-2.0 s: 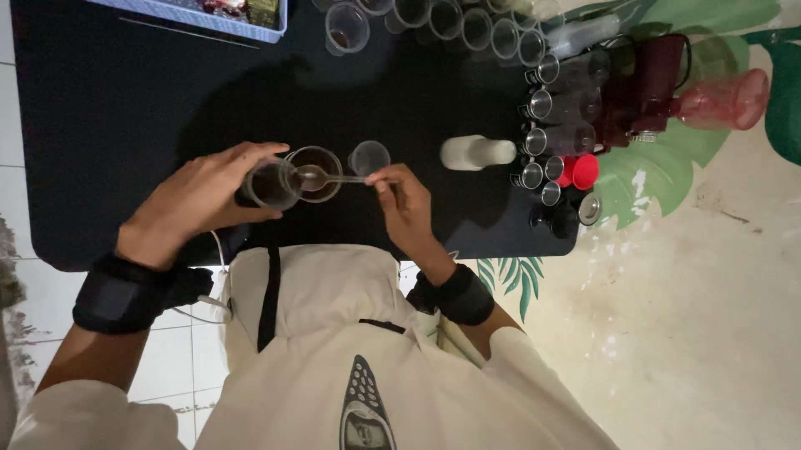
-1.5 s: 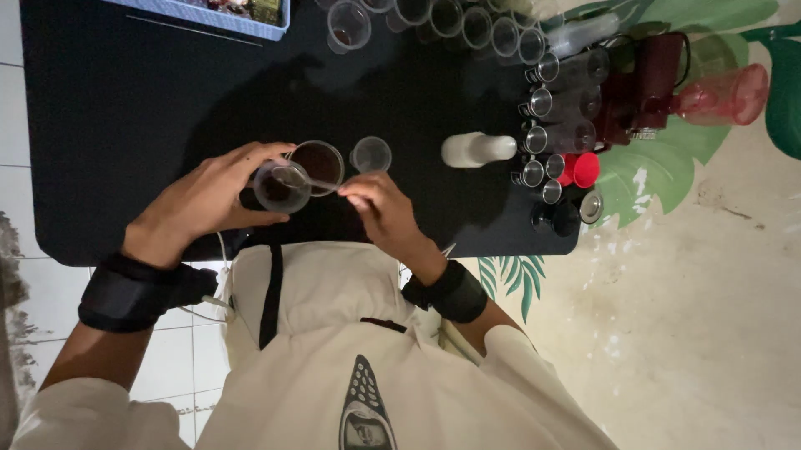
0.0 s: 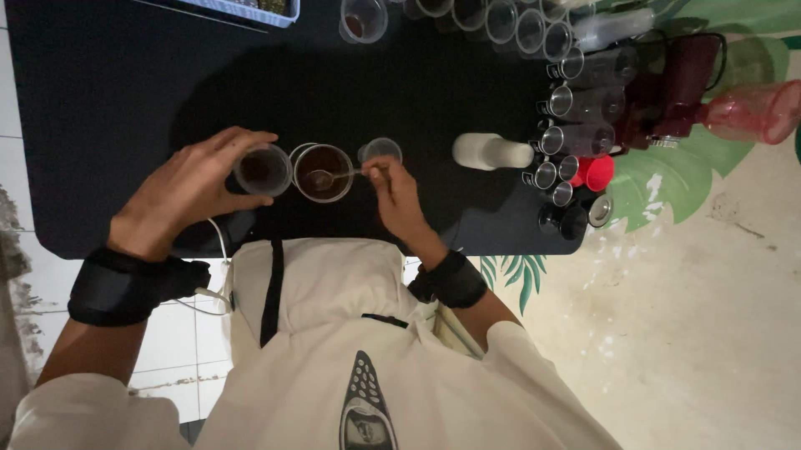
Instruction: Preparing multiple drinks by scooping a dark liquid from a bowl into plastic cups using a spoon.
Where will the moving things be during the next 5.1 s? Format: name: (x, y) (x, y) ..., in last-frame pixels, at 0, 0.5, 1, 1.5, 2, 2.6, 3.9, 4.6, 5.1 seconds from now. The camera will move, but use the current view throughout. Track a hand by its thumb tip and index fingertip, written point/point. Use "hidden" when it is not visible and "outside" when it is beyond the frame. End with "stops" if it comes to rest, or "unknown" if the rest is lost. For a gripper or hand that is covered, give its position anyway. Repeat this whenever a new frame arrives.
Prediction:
clear plastic spoon: (339, 175) (353, 168) (308, 188) (343, 166) (333, 170) (341, 171) (337, 174) (339, 172) (343, 169)
clear plastic cup: (262, 170) (272, 183) (276, 194) (267, 176) (263, 171) (266, 175) (269, 181) (264, 157) (375, 94)
left hand: (262, 204)/(270, 141) (273, 213)/(285, 147) (277, 224)/(294, 154) (264, 205)/(275, 142) (260, 203)/(271, 141) (263, 209)/(271, 143) (263, 210)/(276, 146) (261, 190)/(265, 130) (346, 140)/(378, 74)
right hand: (373, 169)/(366, 166) (397, 168)/(387, 164) (342, 201)/(335, 192) (370, 171)/(365, 164) (359, 175)/(353, 167) (376, 170)/(370, 166) (362, 180)/(357, 172) (350, 188)/(355, 153) (400, 140)/(407, 123)

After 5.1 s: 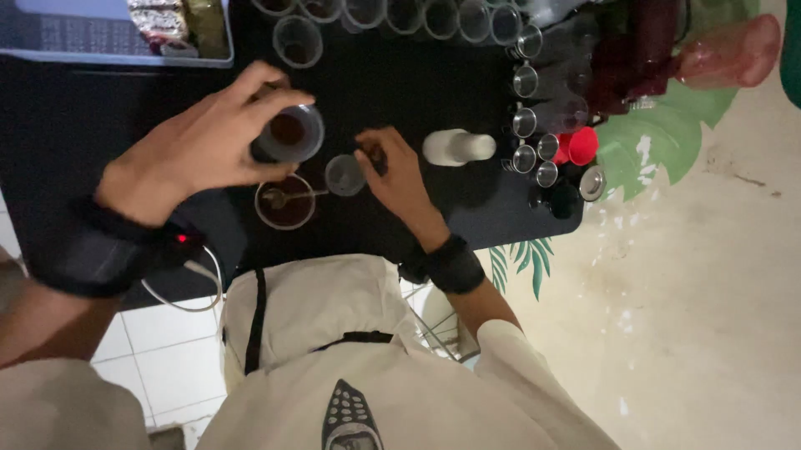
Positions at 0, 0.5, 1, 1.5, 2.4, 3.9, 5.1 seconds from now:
clear plastic spoon: (298, 195) (298, 195) (298, 195) (298, 195) (298, 195) (298, 195) (321, 201)
clear plastic cup: (289, 131) (360, 75) (343, 57) (343, 41) (351, 50) stops
clear plastic cup: (344, 175) (344, 175) (344, 175) (344, 175) (344, 175) (254, 208) (236, 223)
left hand: (290, 171)/(309, 101) (351, 114)/(369, 64) (328, 90)/(337, 34) (308, 74)/(317, 7) (274, 114)/(273, 87) (251, 245)/(240, 178) (235, 253)/(235, 202)
right hand: (357, 155)/(361, 137) (342, 115)/(355, 73) (333, 90)/(341, 60) (332, 75)/(343, 40) (375, 149)/(365, 114) (301, 238)/(316, 169) (356, 194)/(351, 186)

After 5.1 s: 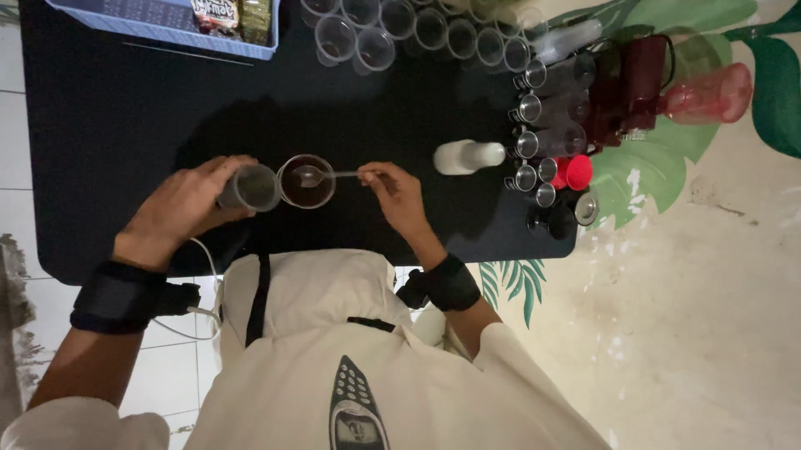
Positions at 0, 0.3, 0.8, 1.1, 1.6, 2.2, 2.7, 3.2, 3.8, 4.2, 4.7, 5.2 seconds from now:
clear plastic spoon: (334, 175) (326, 175) (326, 173) (329, 175) (318, 173) (328, 172) (323, 176) (339, 160) (317, 172) (315, 174) (342, 172) (321, 173)
clear plastic cup: (253, 188) (256, 188) (260, 187) (253, 189) (254, 194) (252, 187) (275, 186) (264, 184) (250, 184) (251, 186) (266, 184) (269, 189)
left hand: (250, 213)/(257, 165) (251, 213)/(256, 165) (257, 214)/(260, 162) (246, 213)/(252, 169) (246, 218)/(255, 168) (248, 212)/(253, 164) (268, 210)/(277, 160) (256, 205)/(266, 160) (243, 207)/(248, 160) (243, 209)/(251, 164) (263, 206)/(271, 163) (262, 209)/(270, 165)
right hand: (366, 175)/(362, 168) (369, 180)/(362, 174) (359, 181)/(356, 173) (347, 178)/(345, 168) (330, 177)/(326, 167) (360, 168)/(355, 160) (363, 183)/(358, 175) (377, 169)/(373, 163) (329, 174)/(326, 164) (339, 170)/(335, 162) (382, 171)/(377, 163) (354, 186)/(350, 179)

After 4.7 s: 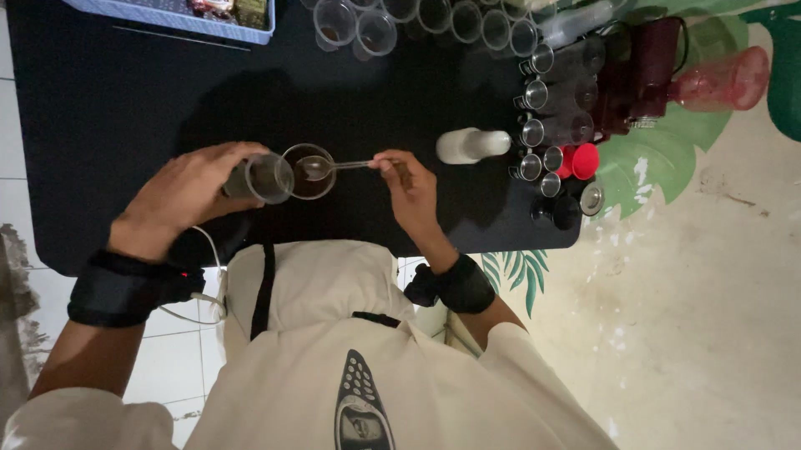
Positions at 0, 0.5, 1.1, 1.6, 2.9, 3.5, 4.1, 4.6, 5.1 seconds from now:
clear plastic spoon: (340, 166) (319, 168) (319, 169) (313, 171) (299, 189) (338, 168) (314, 174) (319, 174) (340, 170)
clear plastic cup: (264, 177) (266, 183) (248, 185) (249, 185) (277, 187) (256, 181) (250, 186) (255, 187) (267, 187)
left hand: (260, 202)/(268, 158) (259, 204)/(267, 159) (240, 210)/(249, 164) (244, 209)/(250, 166) (271, 210)/(280, 167) (253, 205)/(260, 163) (241, 207)/(249, 165) (243, 210)/(254, 166) (256, 213)/(267, 164)
right hand: (382, 165)/(376, 156) (353, 181)/(348, 173) (334, 175)/(330, 164) (330, 179)/(323, 168) (333, 211)/(319, 201) (368, 172)/(365, 165) (328, 181)/(324, 171) (345, 175)/(342, 166) (379, 171)/(375, 165)

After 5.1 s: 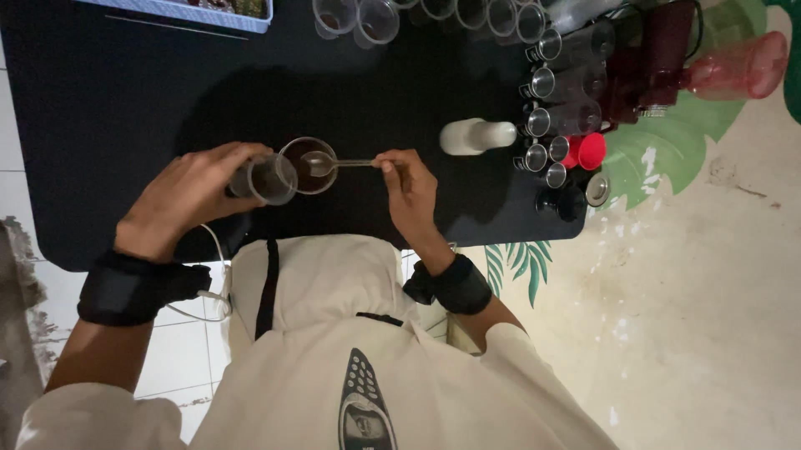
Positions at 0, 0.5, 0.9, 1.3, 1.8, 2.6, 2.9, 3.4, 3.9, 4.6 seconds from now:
clear plastic spoon: (343, 162) (306, 185) (340, 156) (325, 158) (314, 164) (327, 169) (314, 170) (322, 160) (312, 163) (338, 163)
clear plastic cup: (268, 179) (279, 179) (265, 171) (255, 173) (255, 173) (273, 175) (273, 173) (250, 167) (252, 168) (258, 173)
left hand: (257, 205)/(268, 155) (270, 201)/(278, 152) (257, 195)/(261, 149) (244, 197)/(250, 149) (245, 198)/(251, 151) (264, 191)/(269, 147) (265, 197)/(271, 148) (240, 190)/(243, 140) (234, 182)/(243, 141) (248, 194)/(255, 148)
right hand: (384, 164)/(379, 157) (342, 208)/(331, 206) (369, 165)/(367, 158) (338, 167)/(335, 158) (331, 172)/(325, 160) (366, 179)/(361, 172) (353, 189)/(349, 184) (342, 164)/(340, 157) (330, 173)/(323, 163) (372, 162)/(367, 154)

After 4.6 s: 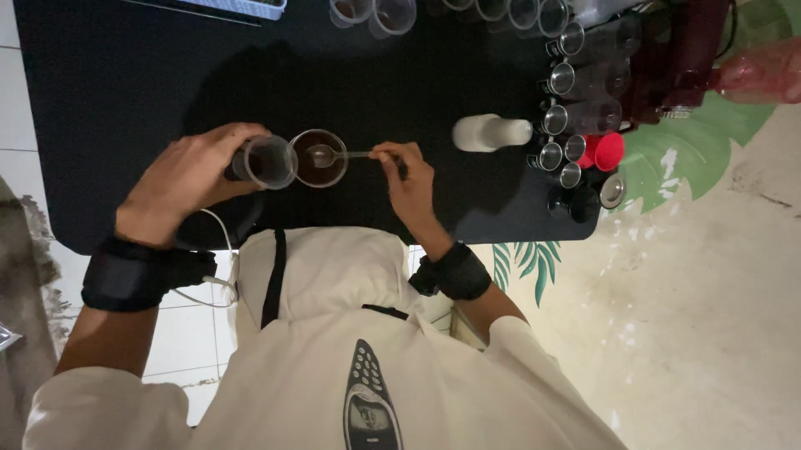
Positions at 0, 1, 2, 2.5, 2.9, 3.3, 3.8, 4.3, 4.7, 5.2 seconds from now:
clear plastic spoon: (347, 155) (336, 156) (322, 164) (337, 163) (346, 159) (322, 168) (323, 167) (332, 162) (322, 165) (327, 166)
left hand: (256, 184)/(264, 137) (261, 185)/(267, 142) (253, 183)/(255, 140) (252, 190)/(264, 145) (258, 194)/(268, 144) (265, 192)/(276, 150) (266, 194)/(275, 154) (251, 190)/(260, 147) stops
right hand: (381, 155)/(377, 147) (376, 169)/(375, 163) (341, 170)/(336, 160) (358, 165)/(355, 156) (377, 160)/(372, 152) (363, 173)/(358, 166) (360, 177)/(358, 172) (349, 171)/(348, 162) (342, 177)/(335, 166) (350, 168)/(348, 159)

